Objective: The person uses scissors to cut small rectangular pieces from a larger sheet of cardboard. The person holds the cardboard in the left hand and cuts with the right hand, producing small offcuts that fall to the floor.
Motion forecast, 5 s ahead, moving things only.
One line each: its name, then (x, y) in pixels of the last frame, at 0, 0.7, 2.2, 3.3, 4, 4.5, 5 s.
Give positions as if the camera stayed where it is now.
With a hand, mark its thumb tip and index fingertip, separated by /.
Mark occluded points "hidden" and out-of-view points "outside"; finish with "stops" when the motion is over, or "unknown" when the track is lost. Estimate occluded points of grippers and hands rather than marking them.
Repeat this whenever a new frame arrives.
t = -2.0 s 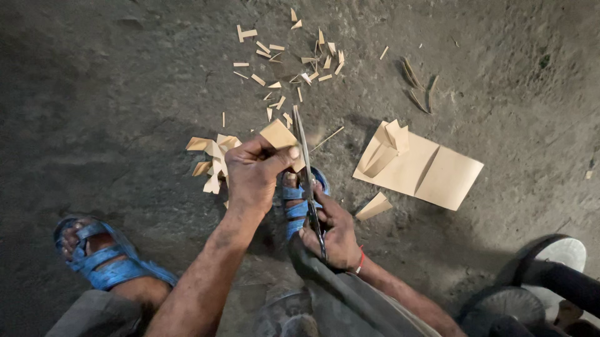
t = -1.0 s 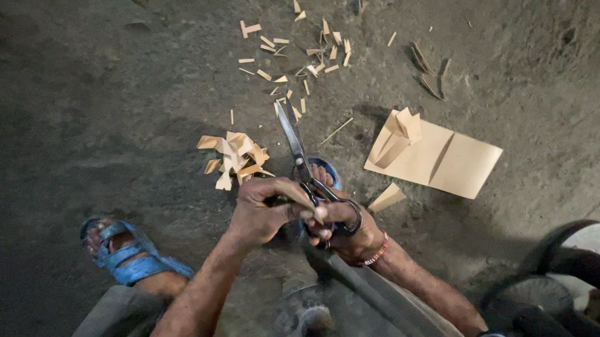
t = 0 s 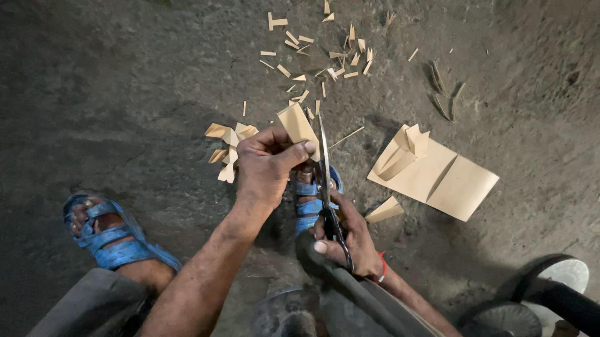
large black-handled scissors: (327, 192) (332, 187) (379, 147) (384, 149) (361, 159) (361, 149) (332, 196)
small folded cardboard strip: (299, 129) (312, 135) (338, 202) (330, 201) (324, 212) (324, 192) (307, 153)
left hand: (307, 146)/(303, 146) (317, 151)/(317, 141) (326, 218)/(328, 211) (331, 215)/(316, 209) (323, 214)/(303, 215) (322, 196)/(329, 189) (310, 153)/(316, 157)
right hand: (315, 246)/(323, 190) (314, 233)/(324, 186) (347, 197)/(361, 157) (341, 203)/(363, 162) (336, 214)/(356, 162) (336, 203)/(355, 157) (332, 256)/(335, 199)

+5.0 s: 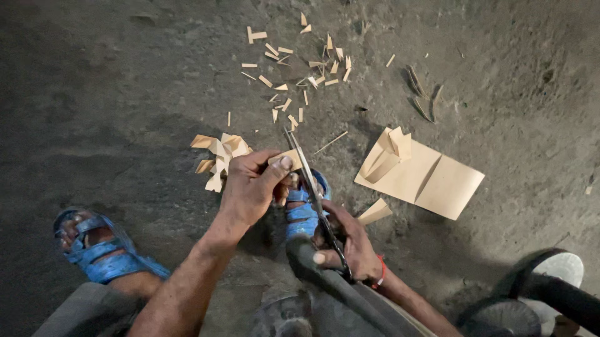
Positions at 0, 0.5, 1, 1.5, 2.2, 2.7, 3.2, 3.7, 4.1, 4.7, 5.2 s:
large black-handled scissors: (315, 201) (316, 198) (311, 196) (347, 151) (351, 155) (335, 167) (322, 170) (335, 161) (320, 166) (334, 165) (303, 195)
small folded cardboard strip: (287, 160) (291, 164) (289, 170) (301, 190) (306, 198) (311, 206) (307, 211) (299, 193) (289, 194) (287, 182) (271, 146)
left hand: (289, 160)/(296, 164) (293, 164)/(301, 170) (290, 168)/(298, 173) (302, 198)/(305, 178) (287, 202)/(300, 190) (294, 208)/(304, 196) (290, 205)/(302, 193) (298, 216)/(298, 204) (296, 225)/(299, 217) (291, 198)/(292, 182) (285, 156)/(279, 138)
right hand: (317, 259)/(318, 203) (313, 245)/(317, 198) (308, 241)/(311, 198) (320, 207)/(332, 167) (335, 199)/(329, 175) (327, 204)/(319, 178) (310, 216)/(311, 180) (311, 216)/(331, 175) (307, 213)/(310, 181) (310, 219)/(324, 175) (298, 254)/(304, 190)

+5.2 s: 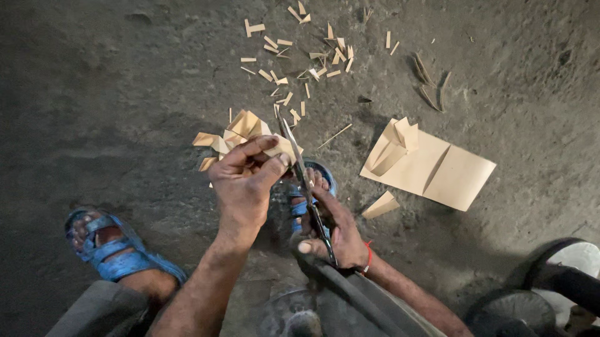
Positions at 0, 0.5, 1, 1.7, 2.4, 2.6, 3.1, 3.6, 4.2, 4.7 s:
large black-handled scissors: (307, 190) (312, 190) (312, 190) (311, 189) (302, 200) (304, 198) (307, 196) (344, 154) (300, 168) (313, 164)
small folded cardboard strip: (272, 141) (276, 145) (279, 146) (283, 146) (291, 128) (296, 128) (303, 127) (292, 156) (278, 186) hidden
bunch of cut cardboard shapes: (221, 154) (221, 154) (221, 154) (221, 154) (221, 154) (221, 154) (221, 154) (221, 154) (221, 154) (249, 186)
left hand: (286, 152)/(280, 133) (292, 155)/(285, 134) (292, 157)/(285, 135) (302, 161)/(288, 134) (275, 154)/(273, 143) (279, 157)/(278, 147) (283, 159)/(281, 151) (286, 186)/(281, 168) (219, 204)/(171, 195) (271, 217)/(242, 149)
right hand: (303, 250)/(308, 185) (305, 241)/(305, 189) (304, 243)/(301, 186) (310, 236)/(310, 183) (306, 260)/(300, 200) (304, 255)/(302, 195) (307, 250)/(298, 199) (313, 204)/(319, 179) (291, 205)/(299, 170) (298, 200)/(317, 166)

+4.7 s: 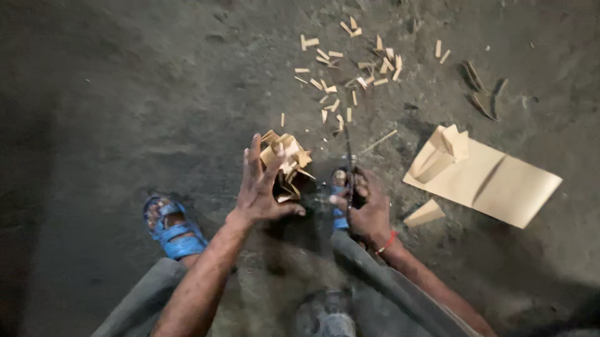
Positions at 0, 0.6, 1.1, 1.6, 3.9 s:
large black-handled scissors: (350, 168) (373, 182) (378, 203) (379, 210) (368, 186)
bunch of cut cardboard shapes: (285, 164) (328, 155) (292, 150) (325, 145) hidden
left hand: (307, 214)/(284, 148) (312, 176)/(315, 164) (282, 145)/(273, 137) (297, 151)/(281, 109) unknown
right hand: (333, 201)/(353, 170) (357, 210)/(381, 181) (360, 215)/(380, 192) (373, 240)/(394, 217) (444, 169)/(459, 158)

